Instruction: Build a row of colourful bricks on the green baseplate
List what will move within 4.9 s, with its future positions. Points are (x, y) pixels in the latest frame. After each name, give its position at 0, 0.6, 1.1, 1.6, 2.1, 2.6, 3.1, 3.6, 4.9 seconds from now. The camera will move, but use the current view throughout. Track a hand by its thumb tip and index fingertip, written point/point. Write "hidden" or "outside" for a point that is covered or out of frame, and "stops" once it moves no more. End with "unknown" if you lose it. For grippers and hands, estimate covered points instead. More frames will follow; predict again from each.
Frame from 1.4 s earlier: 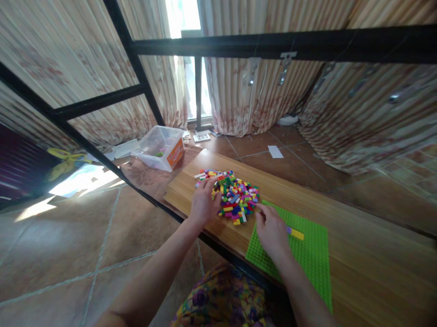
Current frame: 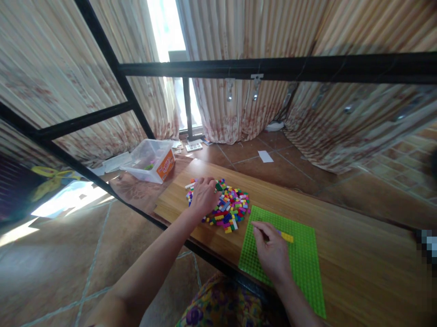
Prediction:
small red brick: hidden (249, 216) (246, 224) (248, 228) (246, 232) (245, 235) (238, 233) hidden hidden
small green brick: (218, 187) (243, 223) (239, 221) (240, 224) (233, 228) (232, 230) (227, 230) (214, 207) hidden
left hand: (219, 192)/(218, 186) (245, 229)/(246, 211) (249, 226)/(248, 227) (245, 228)/(246, 230) (245, 225)/(243, 234) (242, 231)/(243, 236) (238, 228)/(236, 234) (215, 212)/(219, 209) (223, 198)/(221, 192)
right hand: (256, 228)/(250, 225) (248, 222)/(247, 214) (247, 228)/(248, 222) (253, 230)/(251, 225) (248, 239)/(245, 230) (251, 234)/(246, 229) (242, 233)/(237, 230) (232, 206)/(228, 204) (225, 204)/(218, 191)

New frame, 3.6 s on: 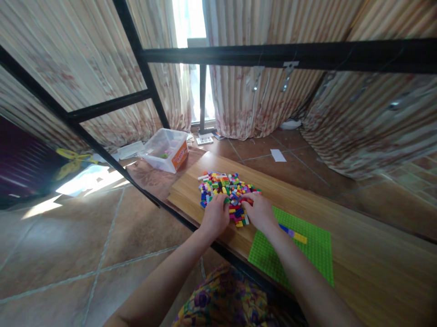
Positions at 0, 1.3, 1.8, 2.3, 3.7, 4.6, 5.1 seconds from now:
bunch of blue, white and red bricks: hidden hidden hidden hidden (262, 220) (262, 231) hidden
left hand: (227, 205)/(232, 202) (238, 191)/(236, 185) (238, 196)/(242, 197) (245, 197)/(247, 196) (259, 209)/(262, 220) (258, 211)/(262, 217) (265, 218)/(261, 232)
right hand: (244, 201)/(239, 198) (239, 197)/(233, 183) (251, 206)/(253, 193) (258, 215)/(263, 198) (278, 211)/(262, 205) (269, 213)/(256, 214) (269, 220)/(258, 229)

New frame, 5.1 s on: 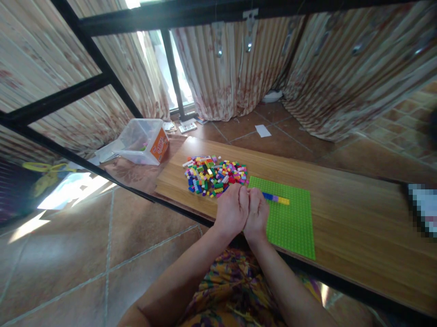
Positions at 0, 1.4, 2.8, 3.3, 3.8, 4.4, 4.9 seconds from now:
bunch of blue, white and red bricks: hidden hidden (239, 197) (239, 191) (249, 190) hidden hidden
left hand: (247, 189)/(245, 202) (242, 187)/(247, 193) (228, 174)/(242, 183) (230, 178)/(242, 181) (229, 187)/(235, 182) (234, 203)/(213, 178) (234, 200)/(210, 175)
right hand: (251, 190)/(243, 201) (246, 186)/(238, 193) (239, 182)/(236, 183) (240, 178)/(239, 181) (244, 173)/(243, 176) (214, 176)/(212, 176) (213, 166)/(211, 163)

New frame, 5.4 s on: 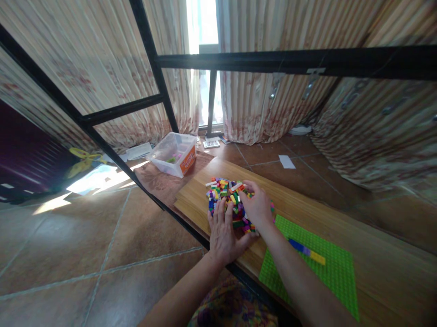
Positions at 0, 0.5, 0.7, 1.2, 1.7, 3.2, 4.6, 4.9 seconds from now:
bunch of green, white, yellow and orange bricks: hidden hidden hidden (260, 211) (290, 233) (271, 238) (276, 224) (280, 230)
left hand: (252, 233)/(232, 203) (251, 211)/(257, 207) (253, 210)/(260, 213) (249, 202)/(256, 208) (242, 200)/(245, 206) (253, 220)/(248, 224) (278, 227)/(276, 225) (264, 224)/(266, 222)
right hand: (240, 191)/(242, 183) (257, 215)/(248, 210) (261, 219)/(252, 212) (266, 216)/(260, 207) (298, 231)/(292, 225) (270, 223)/(265, 225) (282, 223)/(279, 213) (290, 226)/(284, 215)

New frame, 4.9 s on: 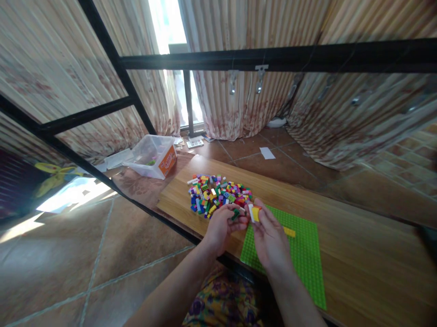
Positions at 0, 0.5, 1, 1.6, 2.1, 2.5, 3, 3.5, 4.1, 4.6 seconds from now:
bunch of green, white, yellow and orange bricks: (253, 213) (245, 222) (247, 224) (250, 224) (250, 217) (246, 226) (247, 219) (247, 215) hidden hidden
left hand: (239, 211)/(242, 208) (249, 205)/(252, 219) (249, 212)/(256, 222) (256, 215)/(258, 228) (253, 215)/(254, 224) (260, 224)/(253, 212) (256, 221)/(249, 205) (225, 201)/(227, 191) (202, 192)/(207, 188) (206, 189)/(204, 185)
right hand: (260, 209)/(256, 200) (253, 218)/(250, 206) (255, 217)/(253, 205) (259, 216)/(254, 209) (262, 210)/(256, 206) (247, 209)/(240, 204) (247, 214)/(240, 210) (246, 199)/(243, 201) (211, 179)/(210, 181) (214, 177)/(210, 183)

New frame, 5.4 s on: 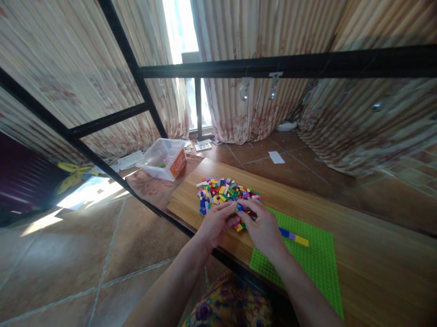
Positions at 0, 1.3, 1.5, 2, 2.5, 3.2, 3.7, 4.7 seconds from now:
small lilac brick: hidden hidden hidden hidden hidden (233, 208) (240, 209) (242, 212)
left hand: (239, 204)/(240, 203) (255, 233)/(260, 223) (220, 209)/(221, 200) (223, 204)/(222, 196) (229, 204)/(227, 191) (239, 206)/(238, 205) (246, 209)/(245, 207) (245, 218)/(245, 210)
right hand: (239, 212)/(234, 201) (253, 228)/(247, 226) (246, 209)/(244, 205) (227, 204)/(223, 198) (232, 200)/(229, 195) (241, 207)/(240, 205) (246, 205)/(239, 206) (249, 206)/(242, 213)

